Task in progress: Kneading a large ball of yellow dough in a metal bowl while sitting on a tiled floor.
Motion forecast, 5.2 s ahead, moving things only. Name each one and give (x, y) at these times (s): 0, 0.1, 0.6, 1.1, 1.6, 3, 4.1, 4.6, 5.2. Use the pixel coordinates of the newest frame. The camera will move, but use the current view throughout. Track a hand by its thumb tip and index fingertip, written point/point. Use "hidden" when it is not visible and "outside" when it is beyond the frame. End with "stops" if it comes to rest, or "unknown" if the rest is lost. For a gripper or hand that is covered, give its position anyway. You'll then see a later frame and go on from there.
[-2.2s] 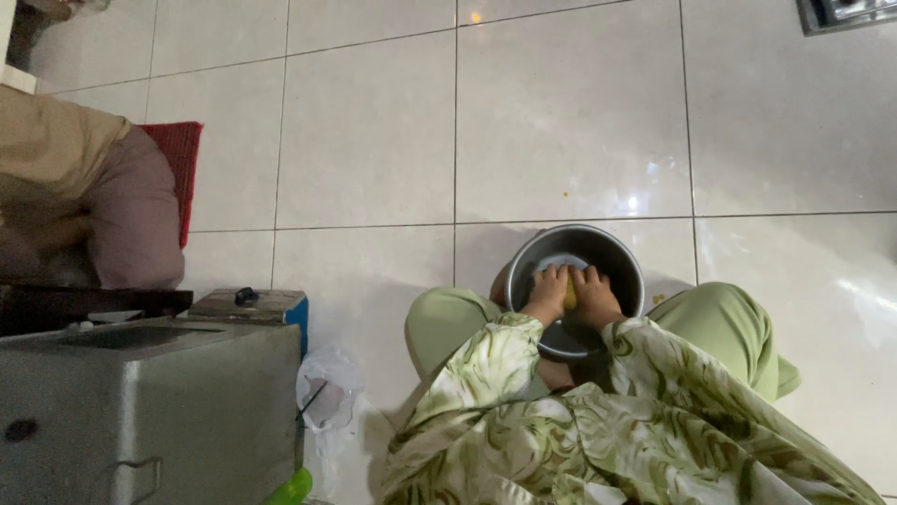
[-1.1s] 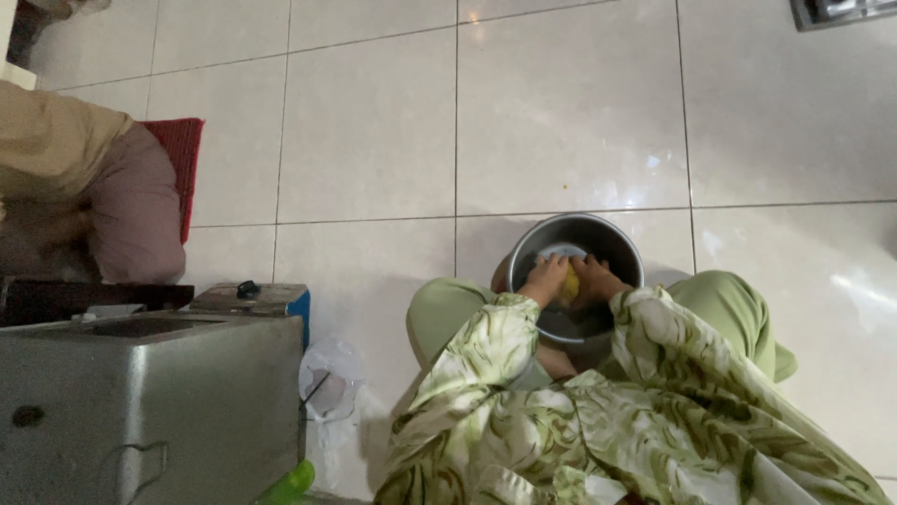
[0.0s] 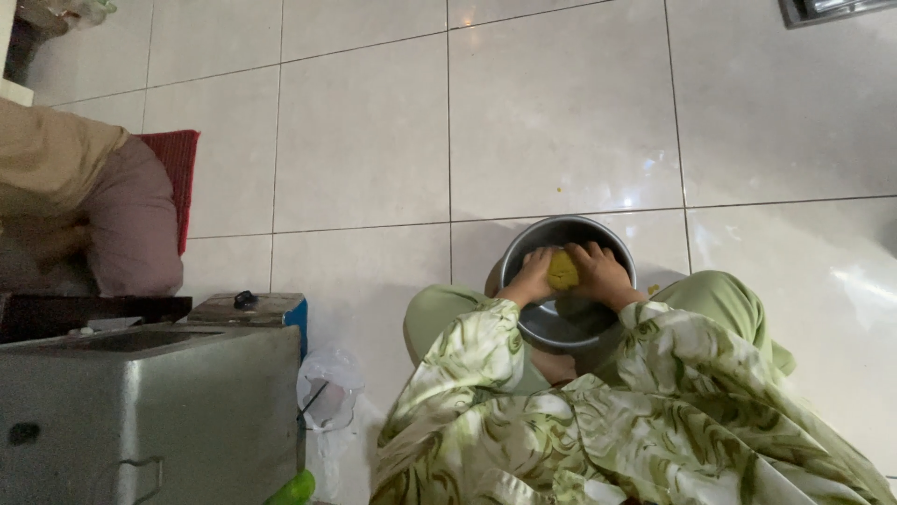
yellow dough ball: (562, 271) (561, 271) (549, 269) (567, 283) (545, 260) (555, 273) (569, 284) (562, 292) (565, 295)
left hand: (559, 293)/(557, 249) (562, 299)/(557, 251) (538, 287)/(537, 265) (516, 274)/(512, 245) (518, 272)/(511, 248) (514, 274)/(512, 249) (558, 298)/(564, 264) (541, 308)/(554, 272) (544, 303)/(557, 278)
right hand: (571, 294)/(570, 246) (574, 295)/(568, 249) (544, 289)/(543, 246) (566, 306)/(565, 268) (541, 270)/(551, 238) (557, 300)/(546, 263) (569, 315)/(571, 260) (571, 321)/(569, 276) (565, 318)/(563, 273)

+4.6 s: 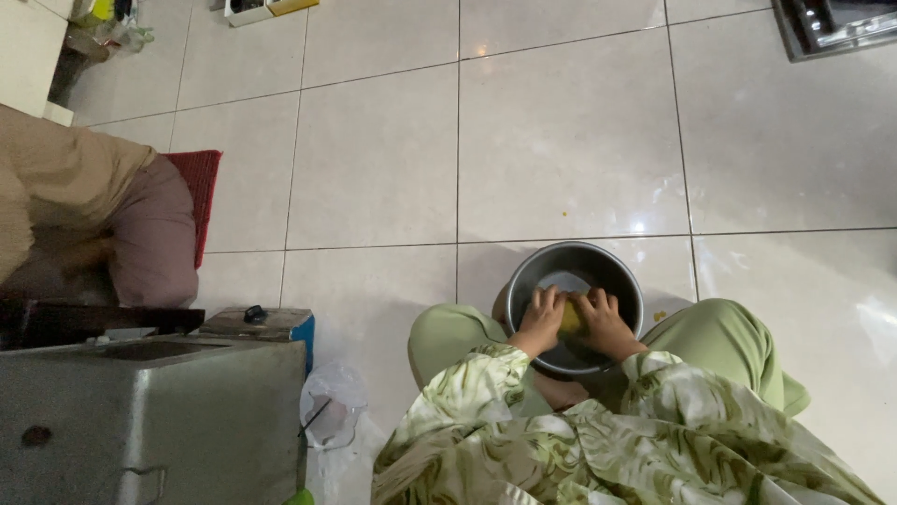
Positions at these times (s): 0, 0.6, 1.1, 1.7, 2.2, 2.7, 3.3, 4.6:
yellow dough ball: (570, 316) (573, 319) (571, 319) (576, 307) (567, 298) (558, 308) (565, 304) (577, 294)
left hand: (549, 331)/(563, 295) (552, 326)/(566, 302) (555, 329)/(565, 293) (569, 324)/(561, 287) (553, 310)/(550, 284) (538, 296)/(537, 288) (555, 295)/(553, 280) (522, 294)/(521, 264)
right hand: (579, 345)/(578, 300) (573, 343)/(571, 297) (573, 339)/(574, 295) (587, 336)/(576, 287) (567, 320)/(561, 283) (549, 325)/(546, 291) (568, 327)/(563, 285) (541, 289)/(551, 274)

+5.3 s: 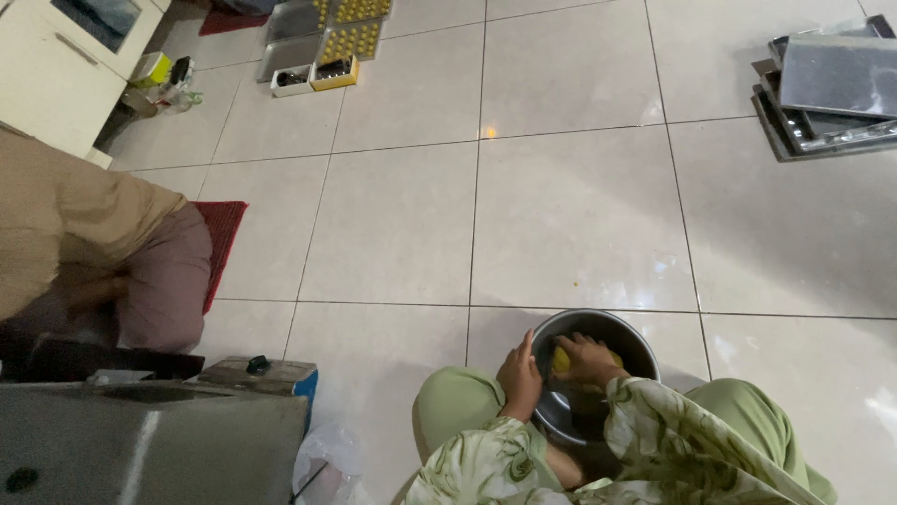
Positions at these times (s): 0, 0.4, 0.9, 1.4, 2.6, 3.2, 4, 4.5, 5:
round metal bowl: (593, 379) (592, 376) (591, 374) (580, 372) (578, 361) (579, 361) (580, 367) stops
left hand: (530, 360)/(530, 330) (528, 361)/(528, 329) (570, 366)/(554, 332) (600, 382)/(590, 338) (571, 387)/(589, 348) (575, 374)/(598, 341) (579, 374)/(601, 339) (579, 387)/(597, 347) (580, 397)/(606, 368)
right hand: (555, 380)/(556, 339) (576, 397)/(553, 357) (578, 374)/(591, 326) (636, 355)/(641, 323) (628, 364)/(617, 338) (631, 365)/(620, 338) stops

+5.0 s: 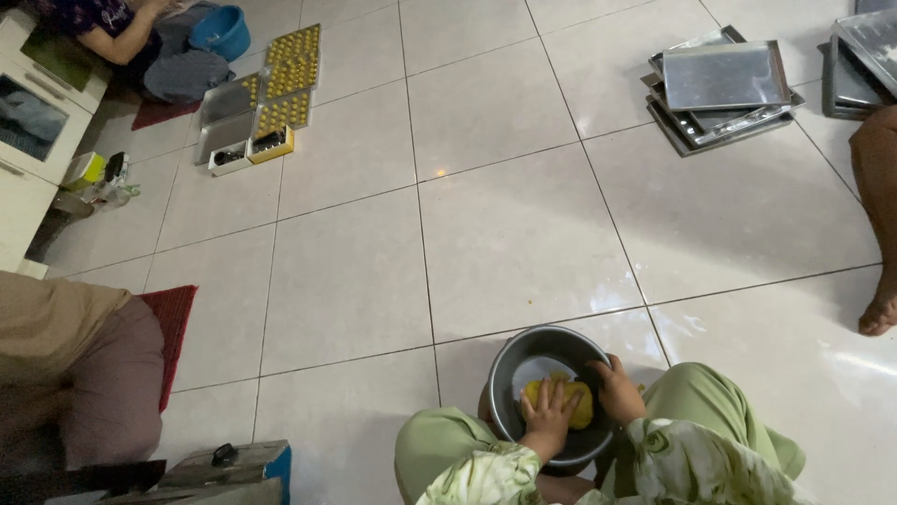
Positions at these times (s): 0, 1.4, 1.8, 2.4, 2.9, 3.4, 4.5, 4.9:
left hand: (558, 426)/(577, 391) (586, 418)/(577, 389) (560, 433)/(577, 387) (568, 429)/(565, 382) (566, 394)/(562, 382) (522, 401)/(522, 368) (498, 390)/(489, 370) (500, 392)/(493, 371)
right hand: (603, 385)/(589, 362) (605, 388)/(590, 367) (605, 393)/(589, 375) (600, 393)/(589, 364) (559, 396)/(557, 373) (544, 417)/(543, 371) (553, 415)/(560, 372) (552, 431)/(554, 370)

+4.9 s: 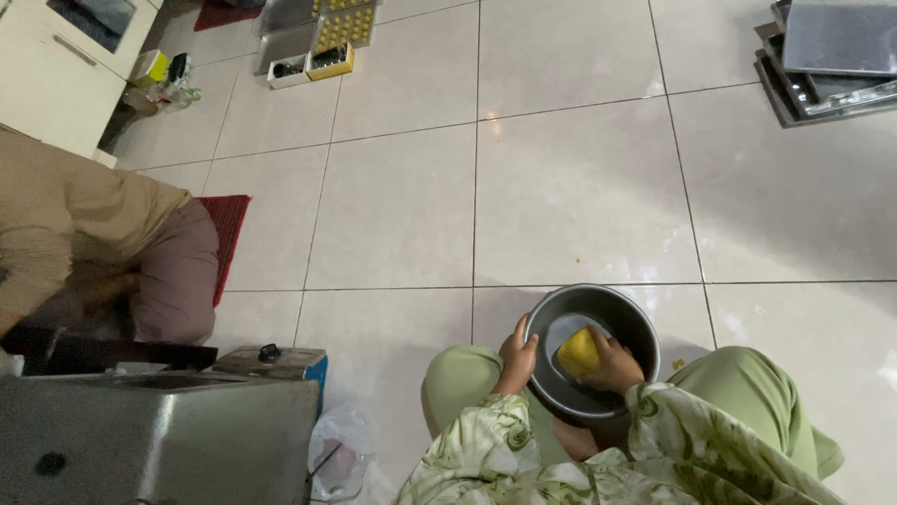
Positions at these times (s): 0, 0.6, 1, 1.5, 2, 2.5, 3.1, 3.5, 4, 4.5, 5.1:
yellow dough ball: (580, 353) (573, 360) (579, 327) (572, 354) (576, 346) (570, 348) (588, 350) (579, 342) (570, 353) stops
right hand: (579, 383)/(592, 326) (573, 385)/(563, 335) (566, 341)/(595, 307) (577, 378)/(569, 333) (593, 371)/(576, 339) (568, 371)/(565, 328) (589, 380)/(591, 331) (576, 359)/(574, 327) (581, 383)/(586, 332) (573, 368)/(574, 326) (567, 383)/(559, 341)

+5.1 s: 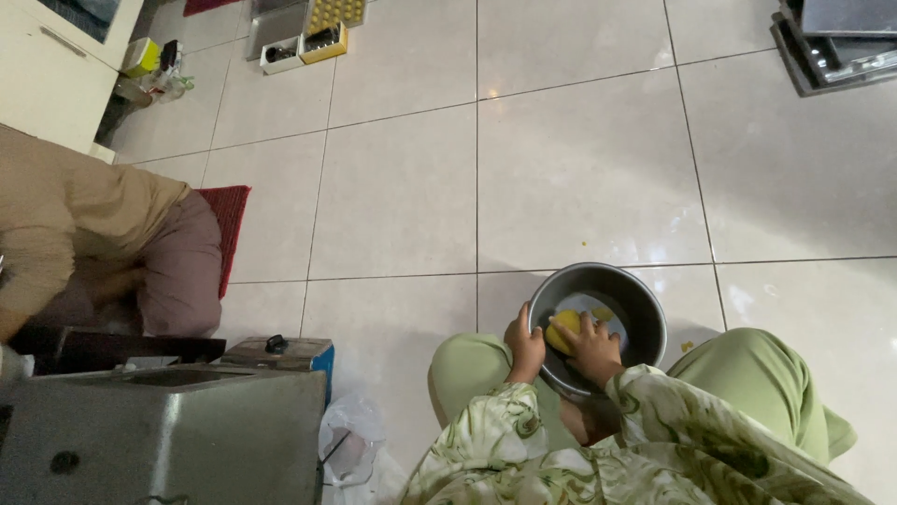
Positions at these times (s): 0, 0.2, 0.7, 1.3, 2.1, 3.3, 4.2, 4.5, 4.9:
yellow dough ball: (568, 331) (566, 322) (588, 329) (590, 337) (588, 338) (585, 343) (600, 352) (587, 328) (601, 344)
round metal bowl: (596, 331) (598, 332) (599, 349) (597, 358) (604, 357) (602, 356) (604, 350) (603, 352) (598, 354)
left hand: (538, 329)/(529, 305) (537, 332)/(531, 307) (540, 336)/(537, 308) (539, 338)/(541, 309) (547, 332)/(551, 305) (543, 336)/(545, 307) (542, 335)/(544, 308) (544, 339)/(544, 308) (593, 369)/(596, 309)
right hand: (572, 362)/(562, 322) (562, 345)/(562, 302) (585, 354)/(585, 315) (584, 359)/(588, 319) (586, 363)/(584, 323) (579, 370)/(571, 323) (598, 377)/(591, 335) (580, 342)/(581, 314) (605, 368)/(605, 327)

